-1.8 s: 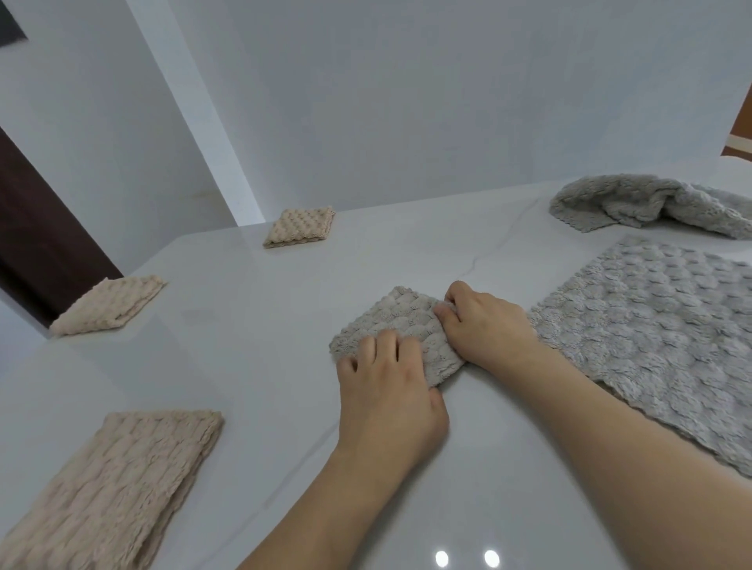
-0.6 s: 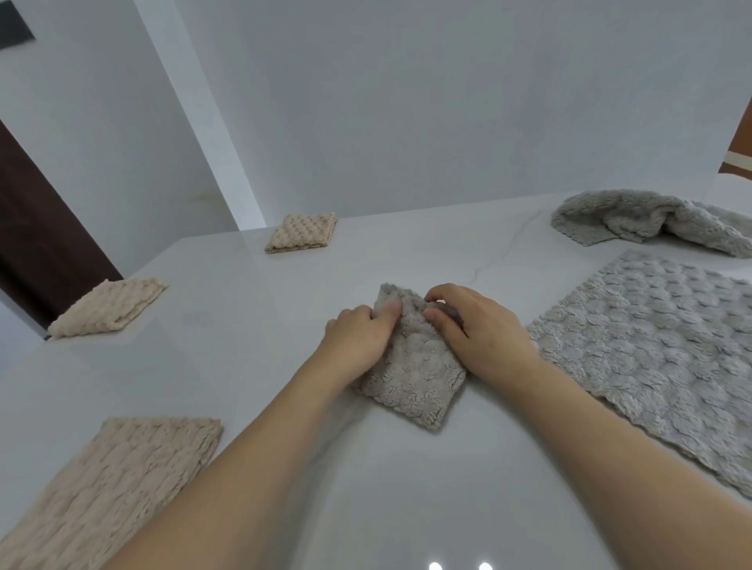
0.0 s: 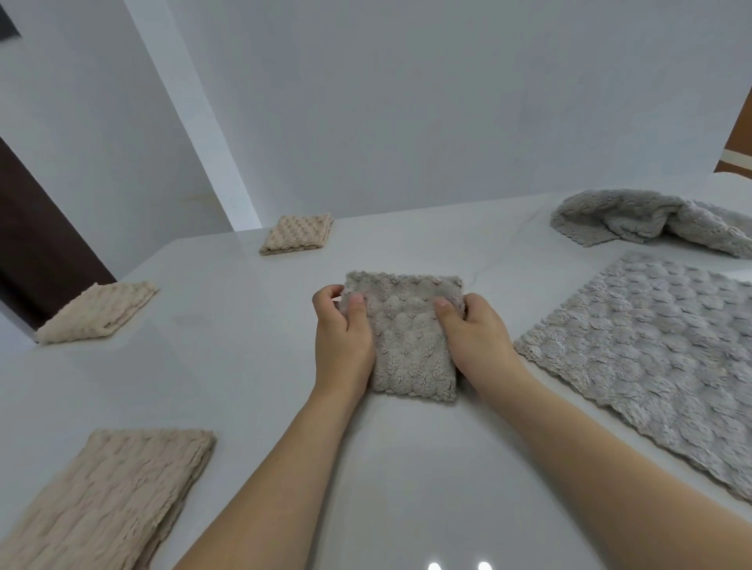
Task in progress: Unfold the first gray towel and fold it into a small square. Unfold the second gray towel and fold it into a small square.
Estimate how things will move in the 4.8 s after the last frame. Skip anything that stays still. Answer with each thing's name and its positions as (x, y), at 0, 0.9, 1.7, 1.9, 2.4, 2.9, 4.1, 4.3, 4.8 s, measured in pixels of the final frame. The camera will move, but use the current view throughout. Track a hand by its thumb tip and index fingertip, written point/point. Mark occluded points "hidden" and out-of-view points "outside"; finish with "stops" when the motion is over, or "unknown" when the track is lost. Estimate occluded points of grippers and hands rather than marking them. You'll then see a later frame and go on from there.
gray textured towel: (405, 335) (445, 224) (452, 218) stops
gray textured towel: (658, 350) (658, 350) (658, 350) (658, 350) (666, 382) (482, 308) (394, 415) (397, 408) (398, 403)
left hand: (356, 294)/(347, 289) (406, 213)/(412, 207) (409, 208)/(408, 205) (431, 230)/(427, 226) (540, 341)/(520, 340) (336, 242)/(340, 248) (330, 296)/(334, 289) (362, 316)/(351, 294) (308, 317)/(290, 296)
right hand: (439, 294)/(448, 319) (465, 200)/(474, 209) (479, 189)/(489, 190) (500, 215)/(498, 219) (552, 288)/(544, 294) (483, 212)/(484, 208) (395, 294)/(392, 291) (387, 310)/(389, 286) (437, 294)/(443, 266)

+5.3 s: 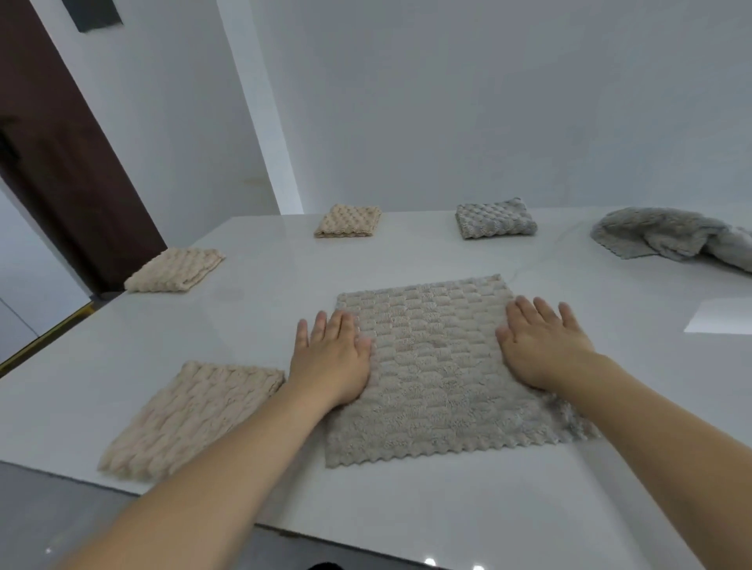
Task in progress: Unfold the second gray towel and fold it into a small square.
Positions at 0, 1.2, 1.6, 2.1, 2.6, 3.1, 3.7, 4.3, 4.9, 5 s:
gray textured towel: (438, 370) (431, 375) (429, 375) (429, 373) (428, 352) (430, 343) (437, 338) (435, 331) (443, 325) (443, 325)
left hand: (361, 332)/(343, 307) (366, 419)/(376, 442) (380, 420)/(383, 441) (379, 403)/(366, 417) (366, 310)/(354, 327) (369, 304)/(360, 311) (372, 295)/(373, 298) (370, 292)/(358, 301) (430, 324)/(408, 293) (414, 326)/(396, 296)
right hand: (504, 322)/(513, 295) (515, 408)/(514, 430) (505, 407)/(509, 421) (482, 383)/(497, 397) (461, 290)/(470, 297) (471, 289)/(478, 299) (491, 284)/(496, 294) (501, 275)/(488, 268) (453, 290)/(452, 272) (467, 283)/(469, 267)

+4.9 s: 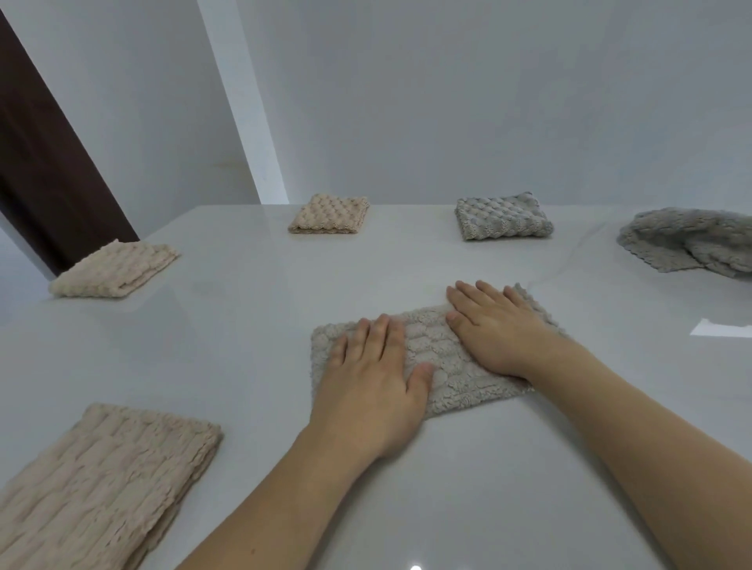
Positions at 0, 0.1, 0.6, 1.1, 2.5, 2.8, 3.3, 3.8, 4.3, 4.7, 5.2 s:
gray textured towel: (432, 358) (432, 358) (432, 358) (432, 358) (432, 358) (432, 358) (432, 358) (439, 352) (444, 377) (444, 384) (468, 411)
left hand: (422, 357)/(394, 311) (401, 358)/(379, 315) (426, 350)/(408, 311) (404, 331)/(381, 296) (420, 355)/(406, 314) (377, 350)/(356, 315) (372, 360)/(357, 322) (434, 424)/(419, 418) (463, 514)/(460, 483) (481, 501)/(480, 464) (425, 480)/(438, 472)
right hand: (452, 308)/(451, 283) (470, 299)/(472, 277) (457, 341)/(448, 305) (481, 307)/(481, 271) (454, 340)/(448, 303) (488, 312)/(492, 278) (497, 320)/(502, 290) (457, 347)/(466, 307) (467, 347)/(451, 309) (449, 355)/(465, 303) (469, 358)/(450, 307)

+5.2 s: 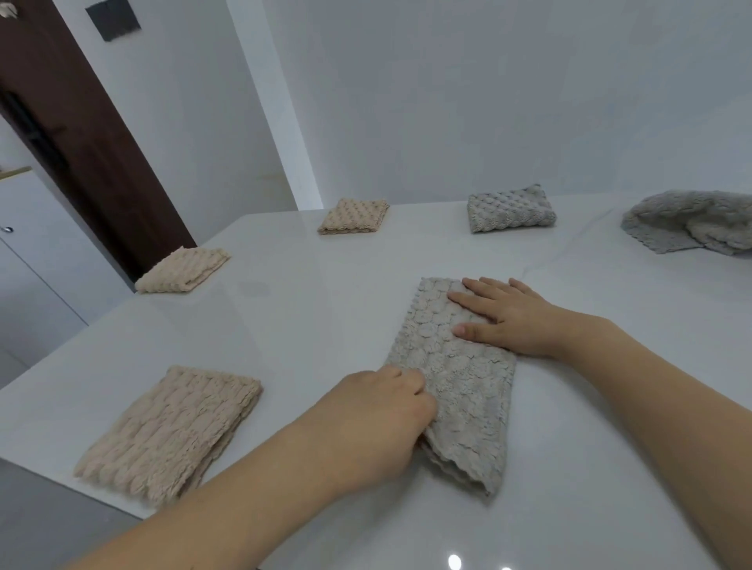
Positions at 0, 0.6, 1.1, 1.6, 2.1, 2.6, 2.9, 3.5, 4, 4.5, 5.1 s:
gray textured towel: (456, 374) (459, 342) (458, 339) (467, 340) (468, 351) (469, 336) (478, 329) (471, 333) (448, 308) (450, 314) (453, 317)
left hand: (408, 416)/(422, 414) (432, 303)/(444, 302) (435, 283)/(433, 279) (438, 287)/(430, 281) (447, 290)/(436, 280) (436, 294)/(423, 317) (448, 311)/(450, 329) (426, 302)/(406, 310) (482, 336)/(472, 326) (474, 370)/(473, 336) (482, 339)/(471, 333)
right hand: (456, 330)/(447, 290) (496, 256)/(481, 298) (479, 277)/(494, 297) (485, 283)/(492, 286) (461, 291)/(487, 293) (464, 282)/(485, 286) (467, 275)/(505, 294) (475, 281)/(491, 295) (472, 283)/(501, 294) stops

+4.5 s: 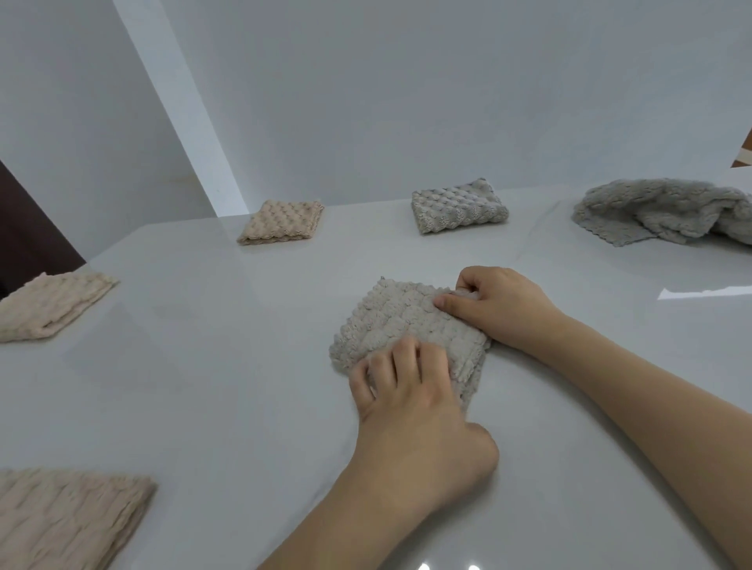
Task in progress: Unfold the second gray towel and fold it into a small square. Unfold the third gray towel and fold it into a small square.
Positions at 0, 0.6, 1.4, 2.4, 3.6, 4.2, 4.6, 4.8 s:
gray textured towel: (408, 333) (411, 335) (421, 360) (407, 348) (562, 535) stops
gray textured towel: (667, 212) (667, 212) (667, 212) (667, 212) (667, 212) (667, 212) (667, 212) (680, 228)
left hand: (455, 417)/(445, 367) (457, 372)/(443, 364) (377, 287)/(384, 337) (342, 335)/(346, 324) (484, 410)/(469, 382) (562, 275)/(563, 263) (603, 238)/(606, 227) (609, 239)/(603, 242)
right hand: (434, 294)/(468, 305) (433, 294)/(468, 306) (414, 296)/(434, 282) (428, 296)/(440, 303) (679, 370)/(663, 362) (679, 266)/(665, 244) stops

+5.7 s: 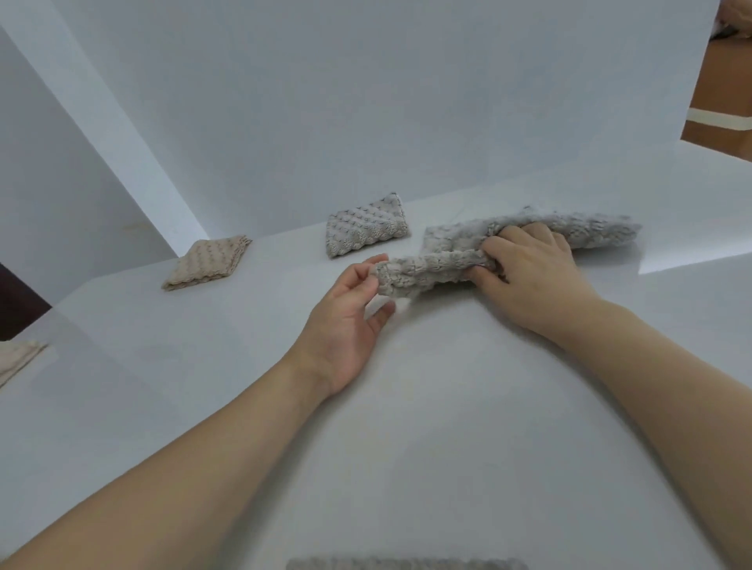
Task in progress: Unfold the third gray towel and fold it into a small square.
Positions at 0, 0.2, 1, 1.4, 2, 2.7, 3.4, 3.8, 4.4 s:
gray textured towel: (505, 244) (460, 264) (110, 322) (107, 415) (181, 406) (179, 405) (179, 405) (179, 405) (151, 431)
left hand: (382, 279)/(386, 274) (337, 286)/(342, 284) outside (34, 299)/(31, 305) (123, 307)/(136, 297) (161, 344)/(166, 321) (138, 375)/(136, 348) (156, 429)/(171, 381) (70, 526)/(103, 525)
right hand: (470, 269)/(489, 269) (419, 292)/(455, 291) (152, 138)/(193, 174) (231, 243)/(236, 251) (269, 269)/(271, 261) (282, 307)/(299, 279) (297, 338)/(320, 303) (240, 395)/(263, 349) (245, 480)/(244, 475)

